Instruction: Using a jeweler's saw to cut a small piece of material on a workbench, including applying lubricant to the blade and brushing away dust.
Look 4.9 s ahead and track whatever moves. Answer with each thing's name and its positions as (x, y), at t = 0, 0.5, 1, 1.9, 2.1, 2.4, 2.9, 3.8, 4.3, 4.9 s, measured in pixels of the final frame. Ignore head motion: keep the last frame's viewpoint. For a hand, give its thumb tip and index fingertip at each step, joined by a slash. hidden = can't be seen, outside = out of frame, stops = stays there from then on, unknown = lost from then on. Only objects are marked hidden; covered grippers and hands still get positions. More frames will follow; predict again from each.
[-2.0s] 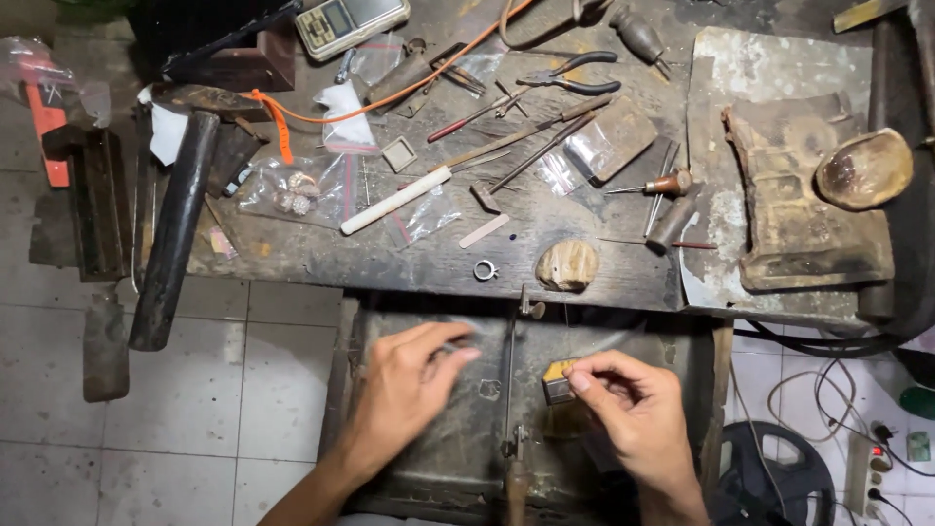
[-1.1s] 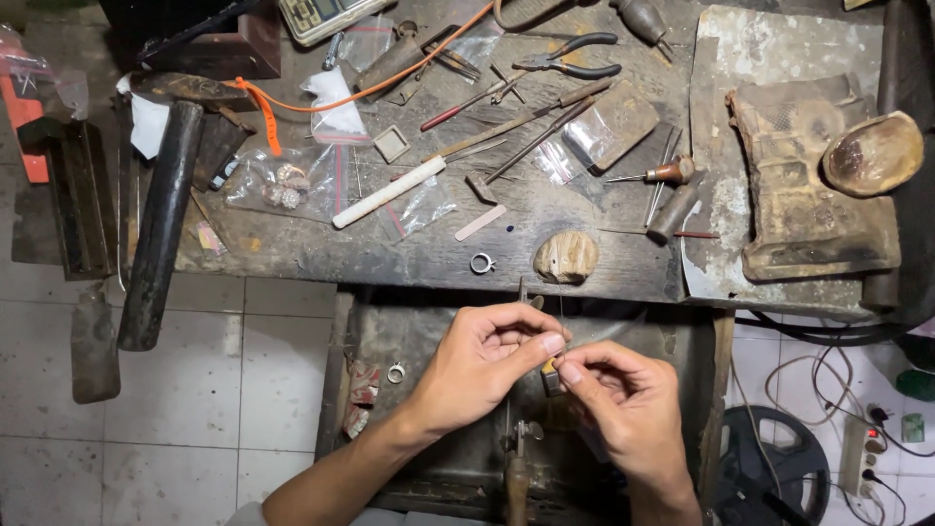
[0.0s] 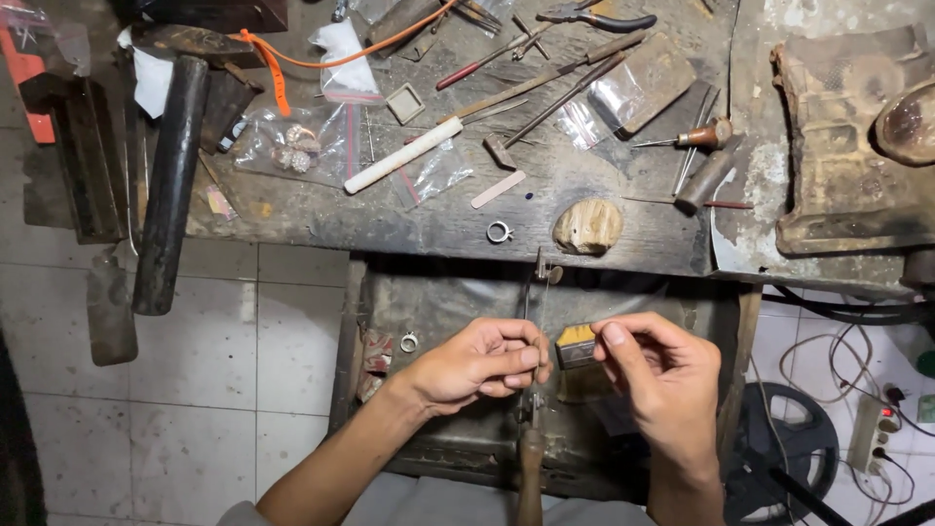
left hand: (541, 359)/(542, 364) (542, 355)/(545, 358) (551, 360)/(552, 361) (540, 371)/(546, 362) (540, 376)/(546, 366) (540, 371)/(544, 362) (540, 376)/(544, 368) (538, 406)/(534, 405) (546, 409)/(534, 395) (547, 385)/(541, 390)
right hand: (606, 328)/(595, 331) (609, 331)/(597, 333) (608, 334)/(597, 332) (604, 337)/(593, 338) (604, 337)/(593, 338) (600, 338)/(592, 337) (598, 339)/(590, 335) (549, 410)/(559, 402) stops

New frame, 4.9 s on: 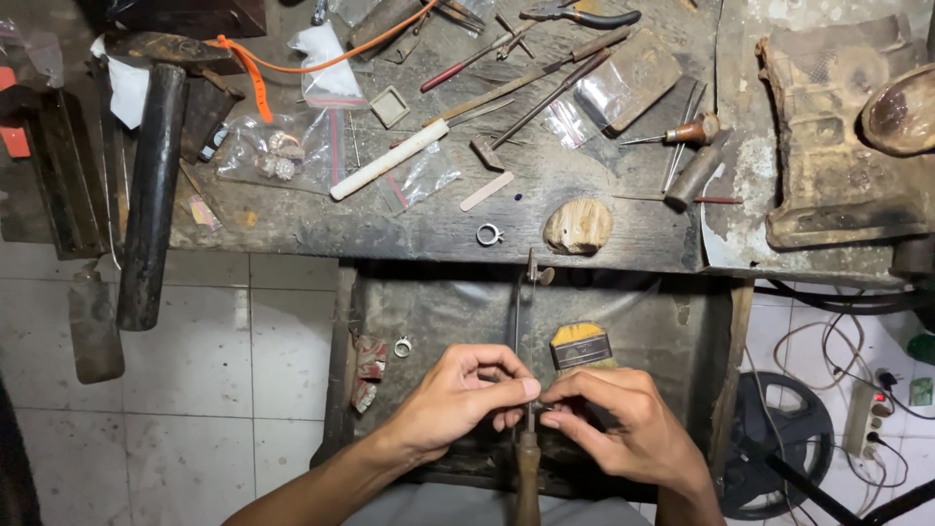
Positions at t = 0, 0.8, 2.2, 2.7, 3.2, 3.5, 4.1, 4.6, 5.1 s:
left hand: (540, 390)/(534, 395) (540, 385)/(530, 395) (538, 387)/(526, 394) (540, 387)/(532, 393) (538, 401)/(528, 371) (535, 401)/(511, 363) (536, 385)/(529, 395) stops

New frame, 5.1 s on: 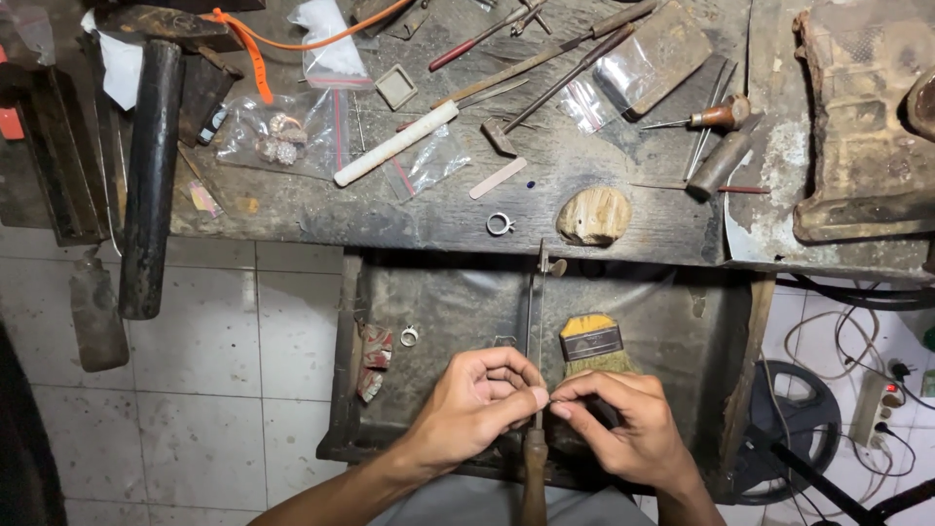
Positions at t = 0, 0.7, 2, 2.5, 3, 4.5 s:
jeweler's saw with wooden handle: (535, 377) (535, 377) (530, 354) (530, 336) (534, 339) (509, 369)
left hand: (548, 396)/(541, 393) (544, 398)/(523, 380) (526, 374)/(529, 384) (519, 367)/(527, 375) (522, 367)/(531, 375) (517, 504)/(498, 506)
right hand: (554, 406)/(559, 402) (554, 405)/(559, 403) (540, 385)/(531, 391) (539, 383)/(537, 398) (542, 378)/(544, 401) (525, 344)/(507, 366)

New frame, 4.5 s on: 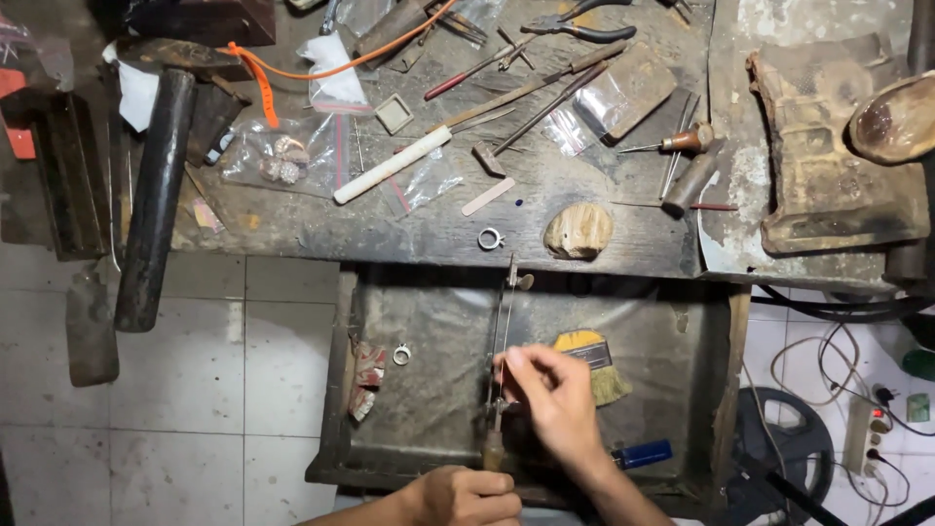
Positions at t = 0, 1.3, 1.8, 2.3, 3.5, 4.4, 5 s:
jeweler's saw with wooden handle: (500, 380) (498, 374) (495, 370) (492, 372) (497, 370) (615, 258) (615, 239)
white wax candle stick: (393, 164) (393, 164) (393, 164) (393, 164) (393, 164) (392, 159) (521, 292)
left hand: (511, 516)/(491, 522) (492, 505)/(483, 511) (488, 484)/(474, 509) (471, 483)/(467, 480) (497, 485)/(478, 501) (381, 179)/(374, 168) (514, 300)/(514, 310)
right hand: (515, 352)/(498, 376) (532, 284)/(528, 270) (523, 278)/(519, 280) (520, 275)/(516, 291) (529, 304)/(537, 278) (581, 366)/(587, 322) (572, 343)/(588, 294)

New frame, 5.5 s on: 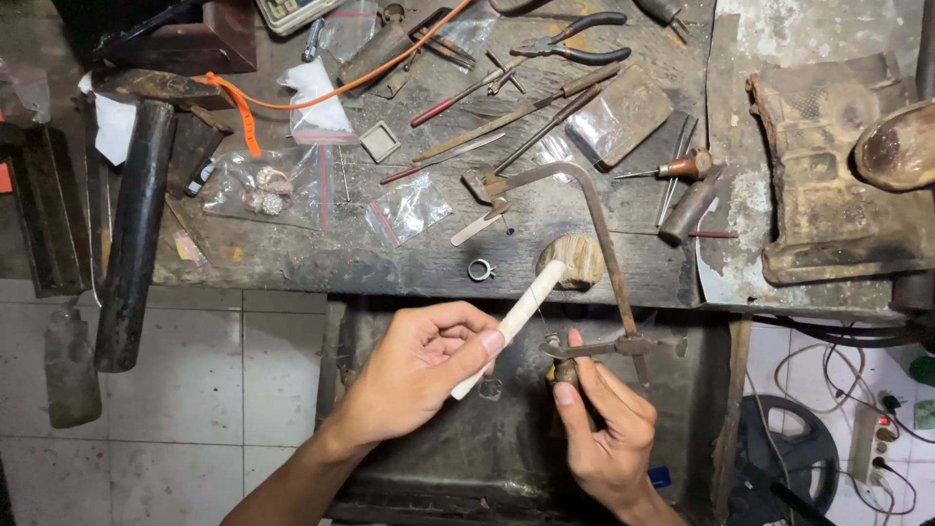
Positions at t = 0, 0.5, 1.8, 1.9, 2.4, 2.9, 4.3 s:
jeweler's saw with wooden handle: (611, 278) (533, 340) (668, 313) (692, 309) (620, 308) (535, 306) (589, 284)
white wax candle stick: (508, 327) (453, 283) (328, 216) stops
silver ring: (479, 269) (479, 269) (479, 269) (479, 269) (560, 256) (557, 268) (554, 266)
left hand: (500, 341)/(502, 349) (436, 294)/(458, 309) (354, 243)/(323, 214) (447, 276)/(438, 246) (562, 256)/(567, 244) (553, 276)/(555, 258) (553, 267)/(546, 263)
right hand: (562, 384)/(577, 335) (549, 400)/(559, 372) (598, 397)/(623, 370) (611, 396)/(655, 365) (605, 405)/(620, 367) (589, 369)/(589, 333) (584, 379)/(577, 353)

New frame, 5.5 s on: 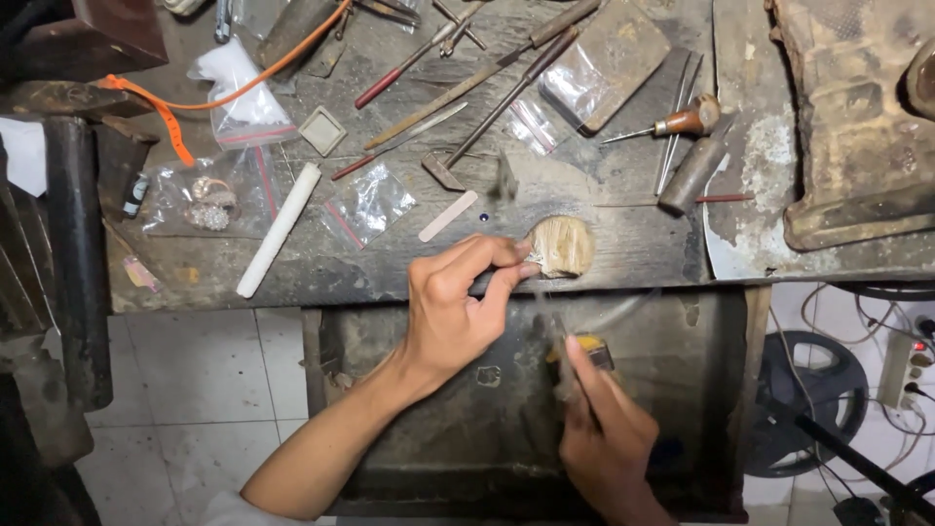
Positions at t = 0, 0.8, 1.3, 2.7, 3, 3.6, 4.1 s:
jeweler's saw with wooden handle: (544, 292) (522, 286) (544, 285) (488, 276) (490, 275) (495, 283) (499, 288)
left hand: (523, 259)/(513, 277) (522, 262)/(510, 282) (531, 260)/(519, 266) (537, 262)/(521, 256) stops
right hand: (572, 382)/(574, 347) (575, 361)/(573, 327) (578, 377)/(574, 338) (568, 347)/(562, 315) (566, 350)/(564, 317) (575, 356)/(567, 327) (578, 358)/(570, 328)

